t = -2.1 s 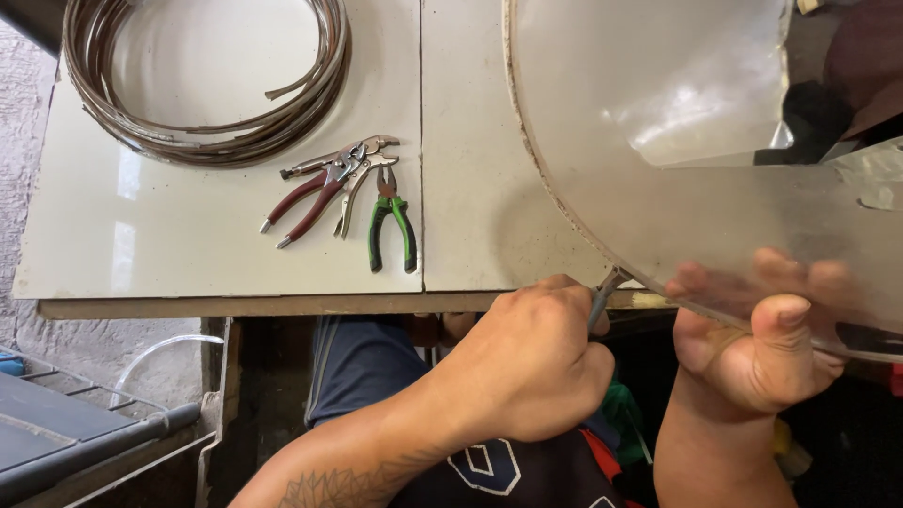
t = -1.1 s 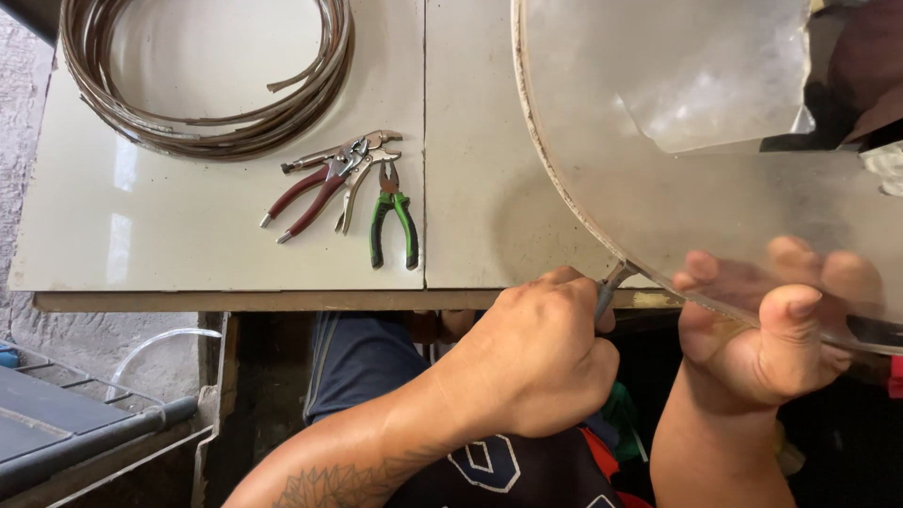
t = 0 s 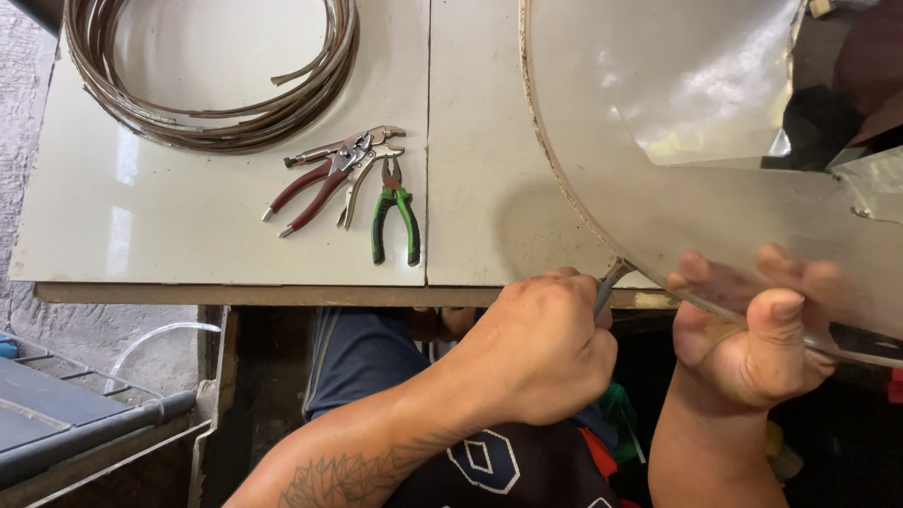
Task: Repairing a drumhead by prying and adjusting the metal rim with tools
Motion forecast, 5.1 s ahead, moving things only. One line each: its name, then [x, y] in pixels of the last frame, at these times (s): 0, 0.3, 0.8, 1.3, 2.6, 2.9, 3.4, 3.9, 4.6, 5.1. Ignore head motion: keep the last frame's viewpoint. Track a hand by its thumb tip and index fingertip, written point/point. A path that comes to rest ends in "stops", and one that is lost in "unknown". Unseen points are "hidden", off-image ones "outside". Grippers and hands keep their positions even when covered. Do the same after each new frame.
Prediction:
clear drumhead with metal rim: [741, 134] [733, 134] [728, 127] [745, 122] [737, 121] [730, 126] [731, 127] [742, 107] [719, 113] [711, 113]
gray end-cutting pliers: [605, 288] [604, 283] [602, 281] [601, 277] [600, 276] [585, 288] [582, 288] [563, 303] stops
left hand: [590, 336]/[583, 337] [587, 334]/[587, 332] [586, 333]/[585, 330] [586, 326]/[581, 330] [583, 328]/[580, 316] [565, 339]/[555, 341] [562, 342]/[553, 338] [543, 359]/[569, 330] stops
right hand: [782, 292]/[829, 267] [784, 283]/[821, 258] [785, 268]/[816, 247] [776, 271]/[822, 246] [773, 260]/[814, 235] [761, 268]/[801, 244] [758, 274]/[792, 250] [828, 250]/[862, 195] [809, 230]/[802, 177] [803, 230]/[788, 180]

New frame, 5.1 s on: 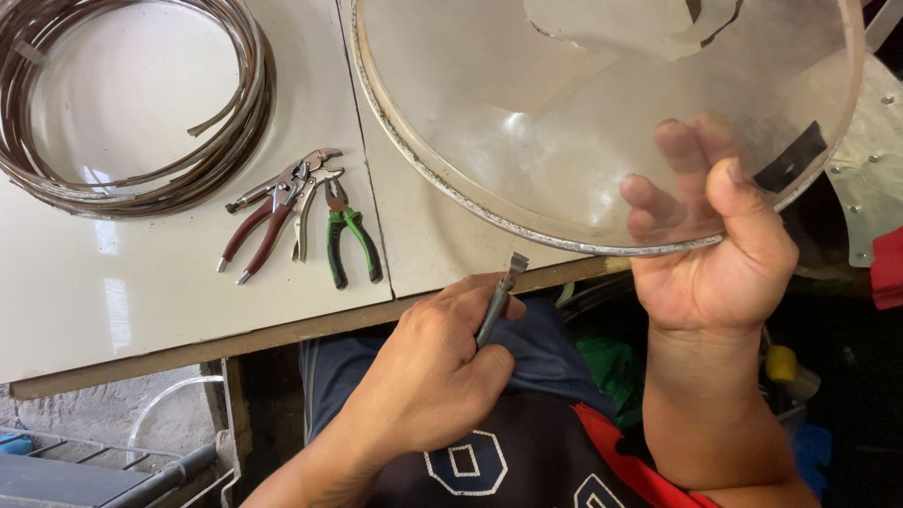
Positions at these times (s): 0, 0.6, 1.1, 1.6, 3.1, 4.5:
clear drumhead with metal rim: [610, 71] [589, 100] [595, 155] [596, 162] [498, 173] outside
gray end-cutting pliers: [499, 298] [496, 296] [430, 255] [400, 126] [443, 270] [339, 164]
left hand: [486, 355]/[520, 316] [483, 352]/[517, 309] [453, 291]/[462, 217] [455, 145]/[430, 124] [438, 275]/[440, 254] [377, 157]/[373, 172]
right hand: [723, 171]/[700, 122] [772, 157]/[691, 118] [755, 131]/[683, 141] [803, 104]/[695, 114] [638, 193]/[561, 181] [484, 134]/[479, 92]

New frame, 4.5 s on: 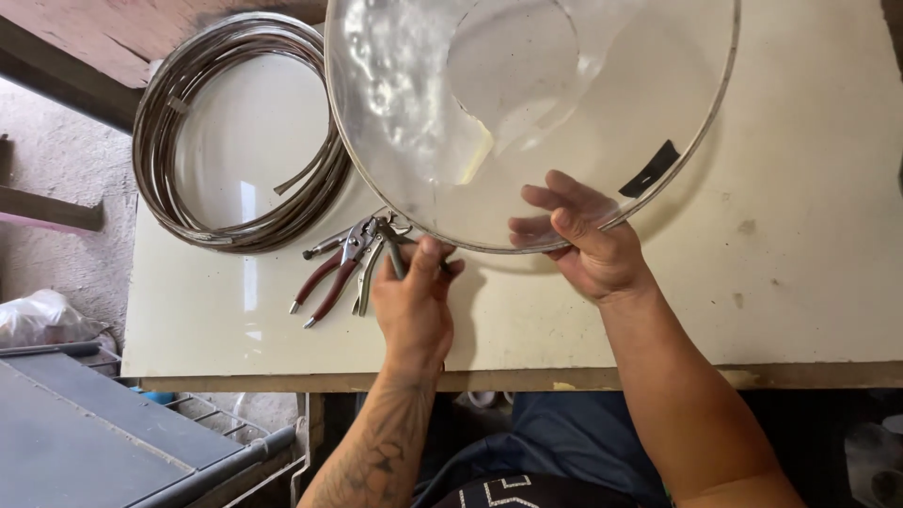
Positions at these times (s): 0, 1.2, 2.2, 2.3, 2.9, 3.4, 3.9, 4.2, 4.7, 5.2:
clear drumhead with metal rim: [525, 73] [565, 217] [657, 61] [648, 50] [631, 97] [623, 107] [613, 117] [608, 121] [596, 122] [598, 127]
gray end-cutting pliers: [394, 247] [438, 287] [507, 210] [522, 208] [502, 263] [493, 272] [498, 278] [495, 286] [496, 298] [492, 297]
left hand: [432, 242]/[430, 254] [474, 297]/[460, 316] [528, 226]/[518, 235] [545, 223]/[529, 235] [491, 289]/[514, 286] [484, 303]/[501, 294] [493, 310]/[507, 307] [492, 317]/[499, 326] [494, 332]/[476, 347] [488, 320]/[470, 338]
right hand: [558, 219]/[556, 174] [528, 298]/[549, 259] [537, 133]/[636, 139] [542, 125]/[629, 128] [533, 177]/[600, 190] [512, 184]/[600, 207] [504, 197]/[589, 213] [501, 205]/[576, 226] [490, 220]/[558, 237] [490, 224]/[562, 246]

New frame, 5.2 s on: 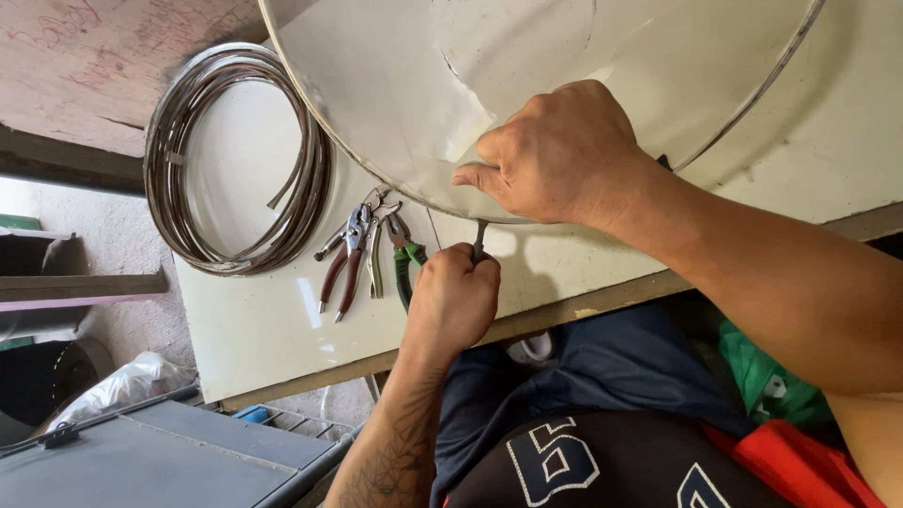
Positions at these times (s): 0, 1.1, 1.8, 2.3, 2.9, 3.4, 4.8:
clear drumhead with metal rim: [529, 42] [575, 40] [541, 47] [521, 55] [545, 52] [548, 51] [552, 56]
left hand: [480, 269]/[467, 290] [488, 268]/[464, 291] [477, 292]/[466, 311] [484, 281]/[471, 302] [492, 272]/[473, 299] [487, 279]/[470, 302] [480, 288]/[468, 303]
right hand: [456, 176]/[531, 176] [477, 144]/[564, 148] [463, 178]/[528, 181] [459, 188]/[525, 198] [465, 172]/[523, 176] [467, 178]/[527, 186] [469, 173]/[532, 186]

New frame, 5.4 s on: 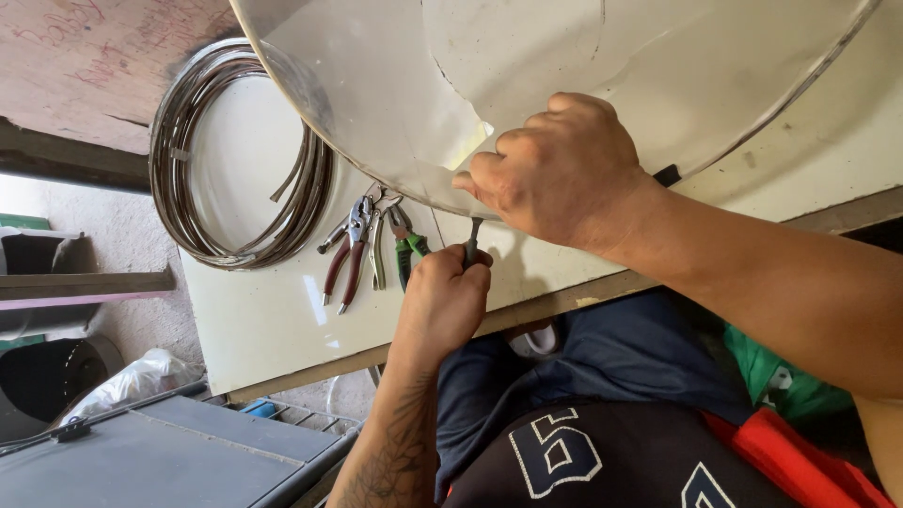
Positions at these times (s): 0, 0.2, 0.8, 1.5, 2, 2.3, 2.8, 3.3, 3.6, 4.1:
clear drumhead with metal rim: [529, 45] [523, 46] [543, 42] [565, 60] [562, 66] [565, 65] [564, 62] [558, 63] [550, 64] [578, 55]
gray end-cutting pliers: [471, 246] [472, 243] [473, 238] [490, 257] [491, 257] [494, 252] [491, 250] [488, 248] [491, 245] [483, 238]
left hand: [473, 273]/[463, 293] [475, 268]/[466, 293] [477, 265]/[490, 257] [492, 294]/[508, 261] [495, 288]/[506, 270] [497, 279]/[509, 269] [492, 278]/[499, 280] [491, 280]/[503, 267] [493, 270]/[501, 275] [489, 254]/[489, 273]
right hand: [457, 170]/[525, 191] [454, 175]/[523, 198] [458, 162]/[518, 174] [478, 176]/[552, 191] [474, 187]/[539, 203] [476, 186]/[536, 198] [475, 185]/[536, 194] [472, 186]/[531, 200] [471, 193]/[524, 202] [473, 169]/[548, 180]

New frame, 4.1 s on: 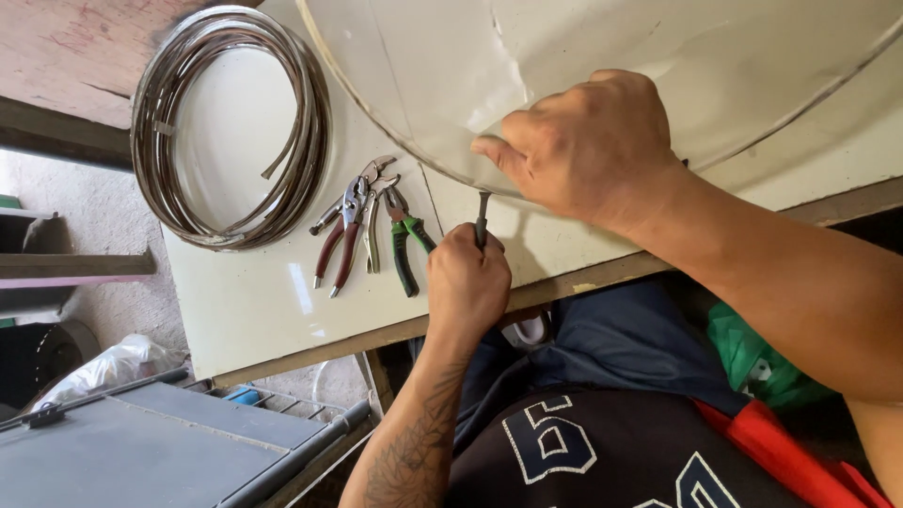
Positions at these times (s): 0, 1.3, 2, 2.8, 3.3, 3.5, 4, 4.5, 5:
clear drumhead with metal rim: [586, 35] [568, 95] [569, 94] [560, 94] [530, 105] [531, 103] [563, 94] [629, 120] [668, 158]
gray end-cutting pliers: [481, 222] [449, 245] [422, 277] [490, 217] [501, 222] [504, 222] [505, 237] [547, 333] [514, 307]
left hand: [487, 238]/[486, 258] [453, 262]/[467, 266] [393, 280]/[428, 313] [487, 231]/[494, 262] [492, 234]/[499, 212] [498, 236]/[504, 214] [507, 252]/[511, 250] [557, 347]/[562, 346] [516, 329]/[530, 320]
right hand: [476, 148]/[553, 161] [508, 174]/[536, 142] [668, 140]/[722, 114] [680, 75]/[722, 70] [645, 66]/[681, 81] [620, 55]/[688, 42] [690, 45]/[715, 61] [789, 89]/[836, 126] [862, 133]/[845, 140]

